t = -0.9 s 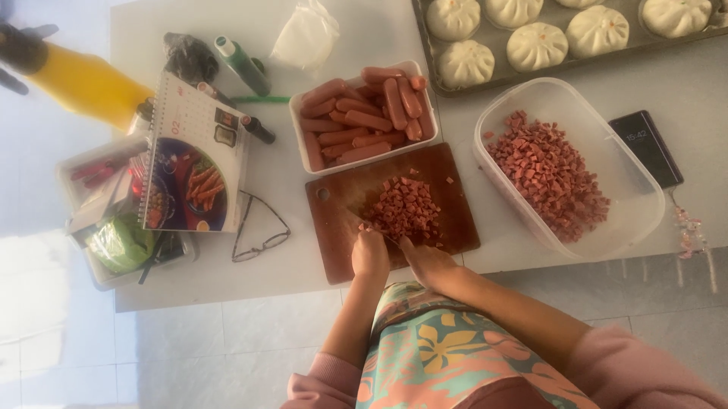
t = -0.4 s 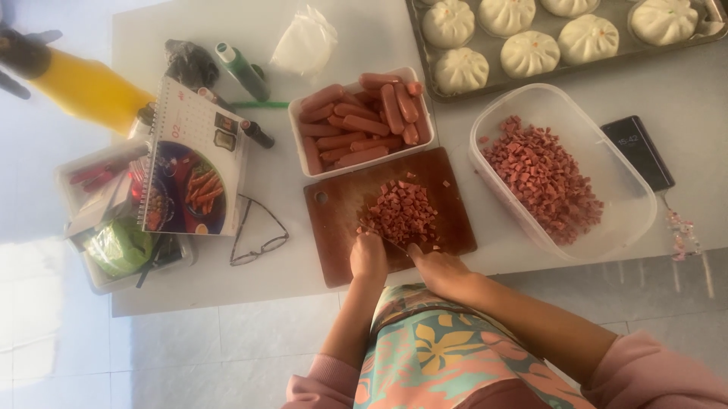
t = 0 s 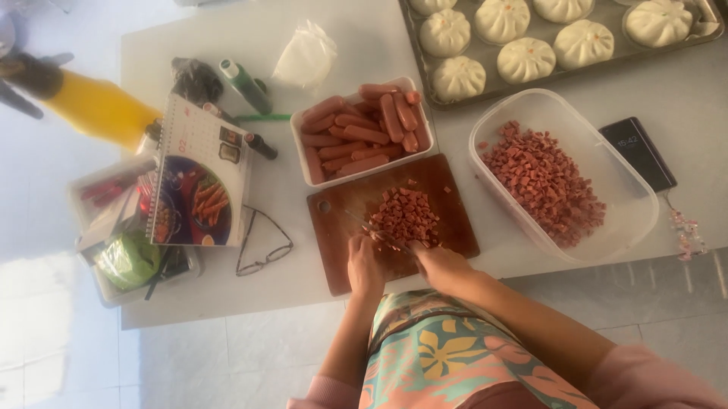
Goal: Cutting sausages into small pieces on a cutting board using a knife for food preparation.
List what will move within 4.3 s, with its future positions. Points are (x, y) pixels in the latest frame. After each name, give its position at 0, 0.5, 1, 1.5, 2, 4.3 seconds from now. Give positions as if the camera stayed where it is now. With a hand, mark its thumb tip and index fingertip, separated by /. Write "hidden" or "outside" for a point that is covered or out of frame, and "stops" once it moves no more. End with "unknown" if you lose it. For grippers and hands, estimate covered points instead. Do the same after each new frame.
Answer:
kitchen knife: (384, 237) (430, 244) (455, 209) (428, 217) (450, 228) (558, 164)
small pile of diced sausage: (404, 216) (404, 216) (404, 216) (413, 220) (416, 214) (571, 157)
left hand: (372, 252)/(375, 247) (393, 249)/(422, 220) (424, 269)/(386, 213) (426, 245)/(395, 185) (413, 256)/(412, 192) (538, 135)/(541, 112)
right hand: (425, 268)/(420, 265) (468, 273)/(466, 255) (482, 250)/(479, 231) (468, 246)/(456, 231) (459, 266)/(460, 269) (574, 212)/(589, 194)

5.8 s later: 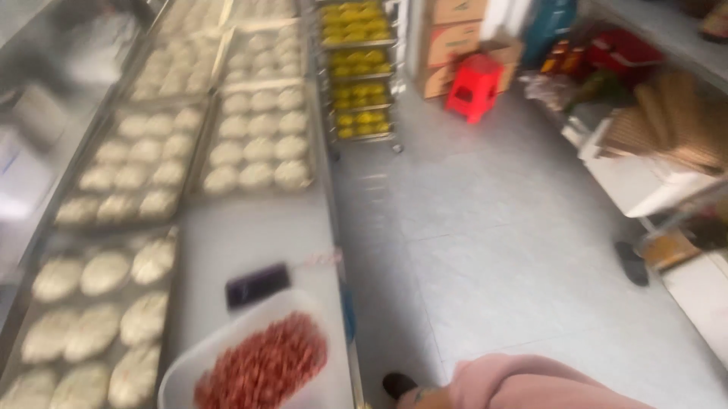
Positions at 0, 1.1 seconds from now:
left hand: outside/(168, 393) (238, 402)/(203, 391)

